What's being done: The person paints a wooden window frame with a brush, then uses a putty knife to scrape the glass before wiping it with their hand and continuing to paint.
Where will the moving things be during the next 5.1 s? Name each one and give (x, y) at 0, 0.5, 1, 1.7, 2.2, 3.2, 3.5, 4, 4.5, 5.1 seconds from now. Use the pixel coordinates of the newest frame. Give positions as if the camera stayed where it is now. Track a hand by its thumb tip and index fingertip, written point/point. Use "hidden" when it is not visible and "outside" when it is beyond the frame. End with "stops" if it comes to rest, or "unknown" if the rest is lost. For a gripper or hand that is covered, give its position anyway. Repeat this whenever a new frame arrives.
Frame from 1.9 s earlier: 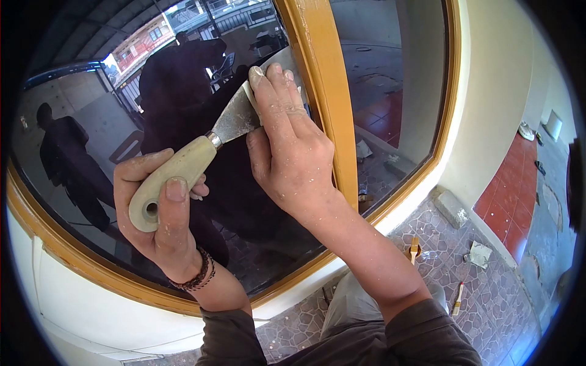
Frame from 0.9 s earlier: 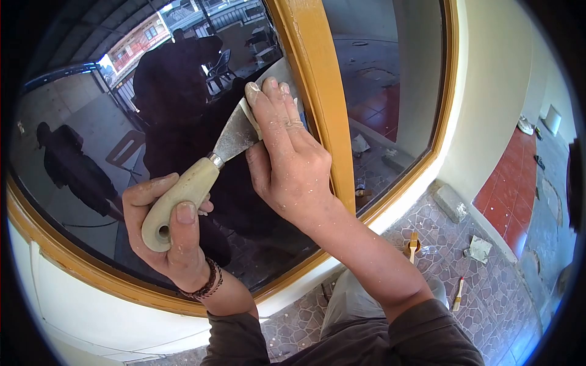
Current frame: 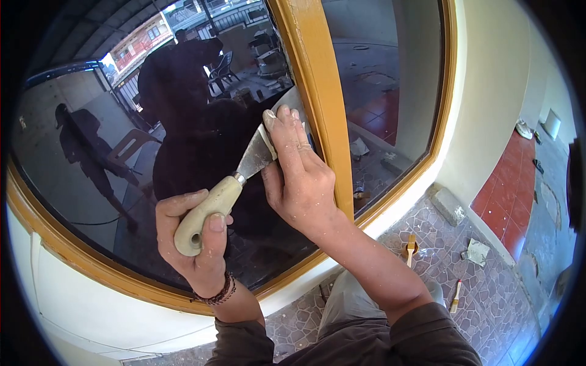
putty knife with cream handle: (238, 178) (356, 278) (458, 284) (458, 281) (451, 280) (452, 269) (453, 281) (368, 344) (298, 256) (293, 244)
left hand: (212, 215)/(194, 194) (344, 319)/(326, 274) (316, 122)/(284, 70) (285, 179)/(280, 185) (291, 117)/(284, 72) (285, 220)/(281, 217) (355, 287)/(355, 289) (316, 289)/(317, 285) (296, 293)/(283, 270) (285, 272)/(275, 255)
right hand: (277, 160)/(274, 115) (339, 260)/(339, 242) (442, 278)/(448, 266) (441, 279)/(446, 265) (434, 279)/(437, 268) (431, 269)/(435, 254) (420, 287)/(429, 265) (345, 321)/(342, 308) (299, 229)/(299, 208) (301, 219)/(302, 197)

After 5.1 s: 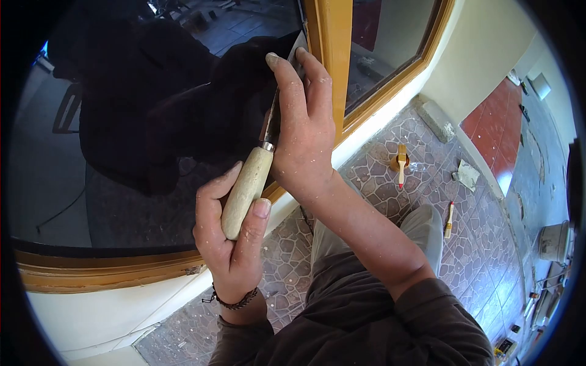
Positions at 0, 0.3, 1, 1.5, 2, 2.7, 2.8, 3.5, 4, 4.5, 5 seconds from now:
putty knife with cream handle: (266, 146) (264, 142) (266, 166) (276, 151) (275, 171) (282, 173) (278, 168) (451, 208) (487, 198) (487, 196) (492, 203)
left hand: (258, 201)/(237, 171) (248, 194)/(228, 163) (259, 226)/(230, 189) (275, 204)/(252, 171) (275, 226)/(249, 195) (283, 227)/(258, 194) (278, 225)/(256, 193) (316, 131)/(287, 86) (317, 97)/(292, 43) unknown
right hand: (276, 104)/(276, 59) (278, 100)/(276, 53) (275, 126)/(273, 80) (287, 127)/(283, 81) (282, 133)/(278, 92) (284, 134)/(282, 91) (282, 133)/(279, 90) (419, 181)/(427, 150) (480, 199)/(477, 155) (480, 200)/(479, 159) (485, 206)/(487, 167)

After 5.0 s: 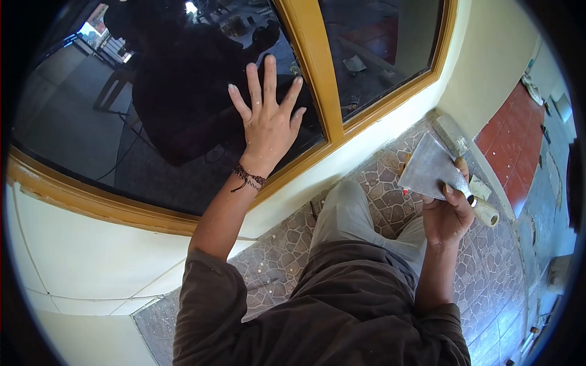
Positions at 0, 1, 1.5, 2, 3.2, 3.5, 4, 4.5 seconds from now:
putty knife with cream handle: (460, 190) (433, 295) (433, 299) (437, 311) hidden hidden hidden hidden
left hand: (301, 112)/(302, 84) (393, 217)/(374, 221) (400, 251)/(404, 246) (409, 258)/(399, 237) (385, 184)/(394, 173) (398, 238)/(410, 222) (311, 205)/(309, 214) (312, 190)/(326, 202)
right hand: (449, 191)/(455, 157) (426, 279)/(431, 276) (420, 281)/(425, 277) (414, 304)/(417, 304) (400, 235)/(406, 202) (430, 206)/(428, 201) (415, 217)/(415, 218) (424, 201)/(424, 201)

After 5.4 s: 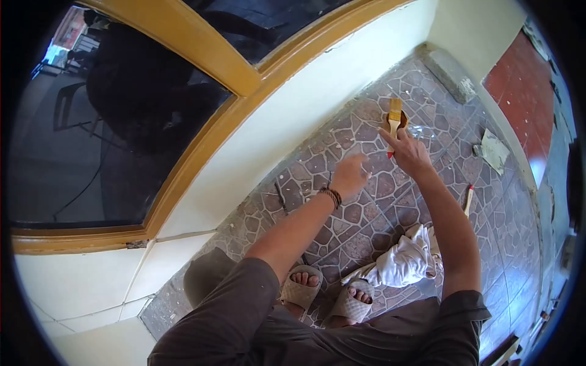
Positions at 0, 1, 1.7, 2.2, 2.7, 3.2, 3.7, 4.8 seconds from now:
wooden paintbrush with red tip: (394, 125) (436, 128) (450, 133) (396, 170) (400, 196) (414, 220) (416, 186) (443, 91)
small ochre paint cup: (396, 122) (396, 122) (397, 130) (368, 164) (373, 181) (392, 190) (389, 180) (419, 99)
left hand: (369, 173)/(364, 161) (400, 156)/(377, 119) (405, 142)/(392, 122) (377, 174)/(364, 148) (383, 194)/(368, 169) (394, 213)/(391, 177) (389, 193)/(378, 162) (424, 125)/(413, 86)
right hand: (399, 151)/(382, 129) (450, 131)/(440, 122) (468, 133)/(458, 132) (399, 176)/(401, 165) (400, 207)/(402, 196) (415, 231)/(408, 226) (424, 187)/(418, 177) (428, 108)/(428, 91)

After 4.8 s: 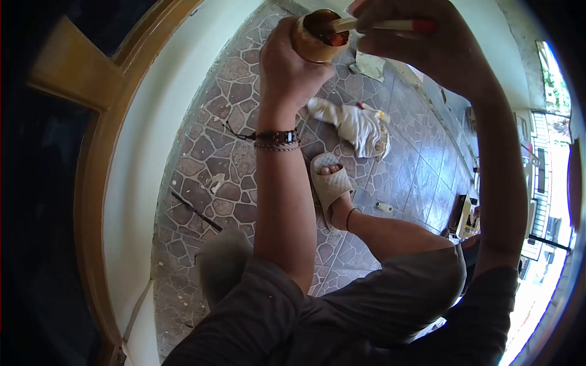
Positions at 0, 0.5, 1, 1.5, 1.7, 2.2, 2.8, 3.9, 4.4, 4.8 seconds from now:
wooden paintbrush with red tip: (375, 25) (274, 5) outside outside outside outside outside hidden hidden hidden
small ochre paint cup: (320, 36) (236, 43) (219, 69) (339, 97) (308, 111) (241, 146) (245, 137) (231, 132) (221, 121) (203, 128)
left hand: (332, 60)/(313, 24) (251, 60)/(222, 35) (274, 79)/(206, 58) (382, 141)/(299, 61) unknown
right hand: (373, 42)/(369, 26) (283, 9)/outside outside outside outside outside outside unknown

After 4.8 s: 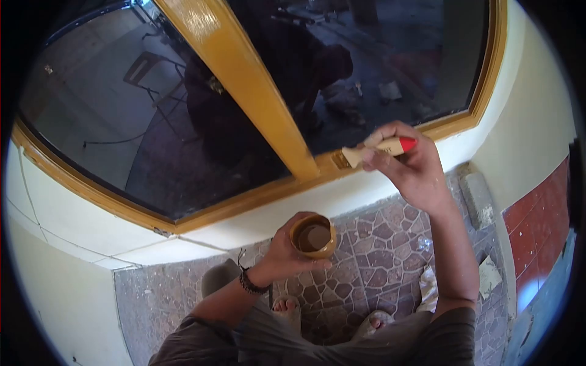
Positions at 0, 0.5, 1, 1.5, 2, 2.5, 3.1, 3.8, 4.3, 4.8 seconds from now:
wooden paintbrush with red tip: (366, 153) (339, 144) (332, 131) (329, 118) (329, 84) (317, 107) (317, 102) (330, 133) (295, 59) outside
small ochre paint cup: (313, 237) (305, 238) (304, 238) (302, 241) (299, 242) (302, 241) (302, 244) (312, 246) (301, 245) (306, 241)
left hand: (331, 267)/(323, 221) (323, 268)/(317, 222) (323, 269)/(315, 222) (320, 269)/(313, 224) (316, 270)/(310, 225) (320, 270)/(313, 225) (320, 272)/(314, 226) (327, 277)/(323, 230) (317, 275)/(312, 229) (320, 270)/(317, 223)
right hand: (368, 152)/(370, 144) (338, 144)/(341, 137) (331, 131)/(332, 125) (324, 118)/(329, 109) (342, 94)/(353, 82) (320, 120)/(326, 110) (323, 110)/(330, 99) (328, 137)/(332, 132) (293, 66)/(298, 53) outside

